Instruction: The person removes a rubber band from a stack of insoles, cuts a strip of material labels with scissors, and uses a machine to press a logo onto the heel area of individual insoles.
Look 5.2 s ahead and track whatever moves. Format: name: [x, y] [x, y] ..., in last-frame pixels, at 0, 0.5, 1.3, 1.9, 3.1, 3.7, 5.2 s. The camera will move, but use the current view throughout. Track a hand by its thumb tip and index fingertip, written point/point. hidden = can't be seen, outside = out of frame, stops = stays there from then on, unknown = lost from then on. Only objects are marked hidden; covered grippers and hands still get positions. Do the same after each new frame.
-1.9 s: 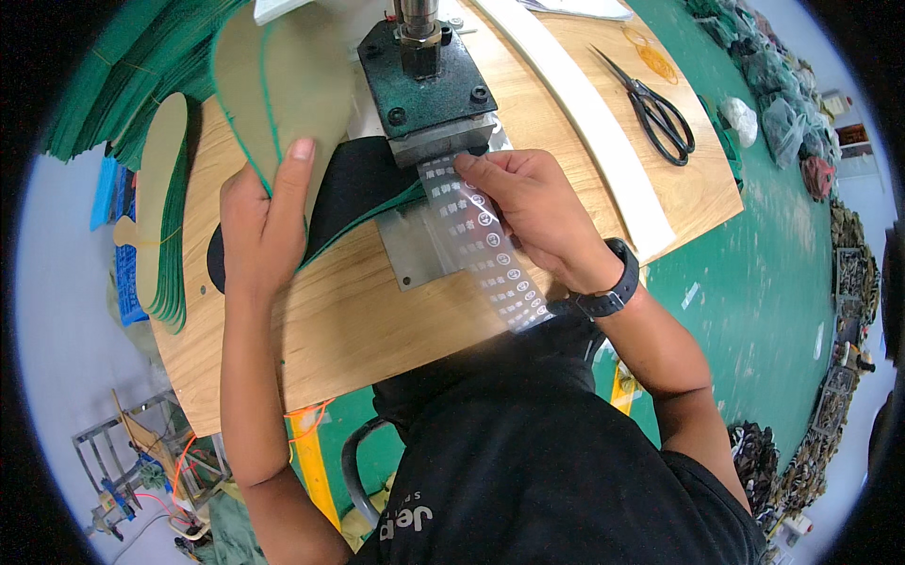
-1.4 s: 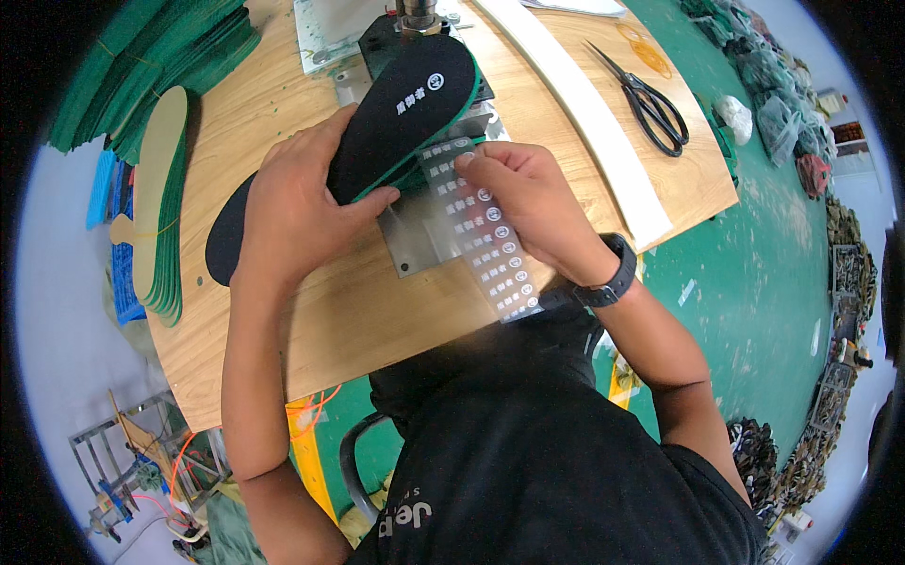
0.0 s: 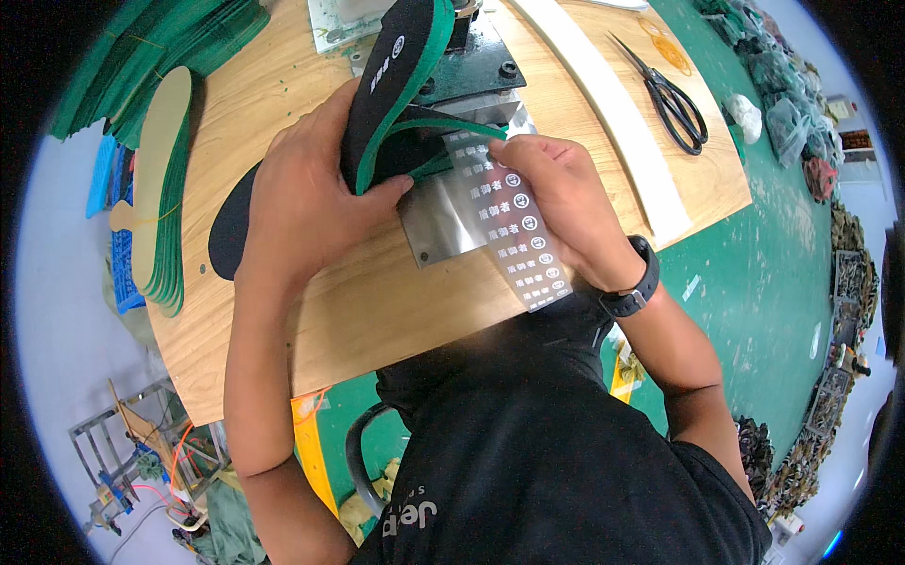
stack of black insoles with green edges: [361, 155] [325, 164] [353, 154] [327, 173] [350, 146] [307, 176] [307, 170]
clear strip of white logo labels: [506, 216] [514, 204] [508, 213] [526, 204] [496, 214] [490, 210] [489, 208]
left hand: [391, 180]/[358, 90] [307, 141]/[307, 104] [372, 167]/[348, 95] [323, 144]/[324, 116] [377, 181]/[334, 58] [284, 137]/[283, 121] [299, 143]/[294, 124]
right hand: [499, 145]/[489, 178] [509, 137]/[502, 165] [504, 134]/[504, 183] [527, 135]/[520, 160] [493, 158]/[499, 195] [488, 149]/[491, 183] [488, 149]/[499, 183]

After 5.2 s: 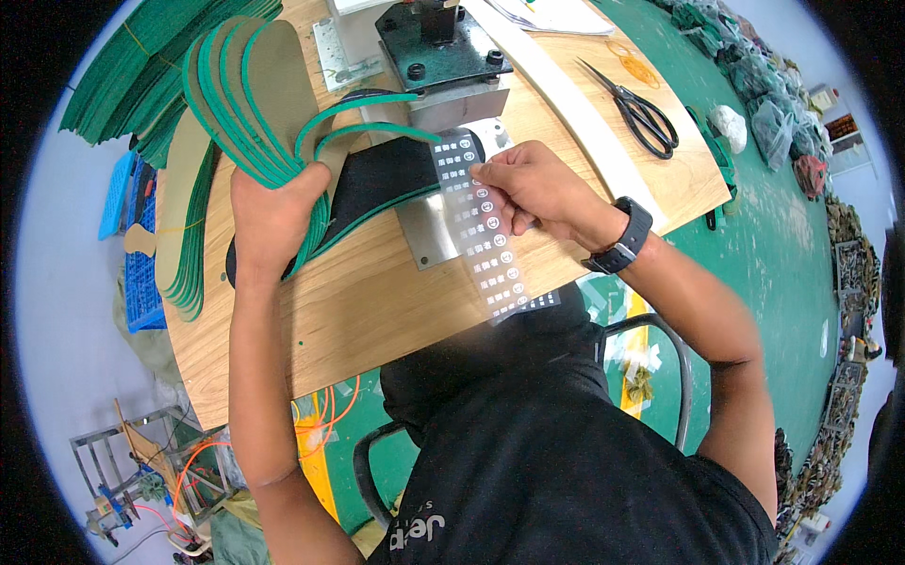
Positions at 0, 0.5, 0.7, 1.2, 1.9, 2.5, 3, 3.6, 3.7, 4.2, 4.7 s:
stack of black insoles with green edges: [325, 184] [329, 188] [331, 172] [353, 168] [320, 194] [338, 177] [355, 175] [309, 184] [312, 185] stops
clear strip of white logo labels: [479, 219] [476, 223] [473, 224] [508, 215] [473, 224] [469, 226] [503, 217] [463, 221] stops
left hand: [319, 161]/[315, 146] [321, 161]/[310, 154] [352, 174]/[330, 138] [360, 189]/[340, 140] [310, 172]/[305, 160] [351, 186]/[313, 126] [369, 211]/[338, 121] [305, 166]/[290, 150] [308, 166]/[293, 151] [311, 174]/[296, 162] [315, 174]/[297, 160]
right hand: [476, 168]/[486, 197] [473, 171]/[488, 203] [470, 171]/[487, 208] [511, 162]/[511, 189] [468, 175]/[484, 204] [469, 174]/[482, 204] [518, 161]/[521, 189] [462, 177]/[478, 207] stops

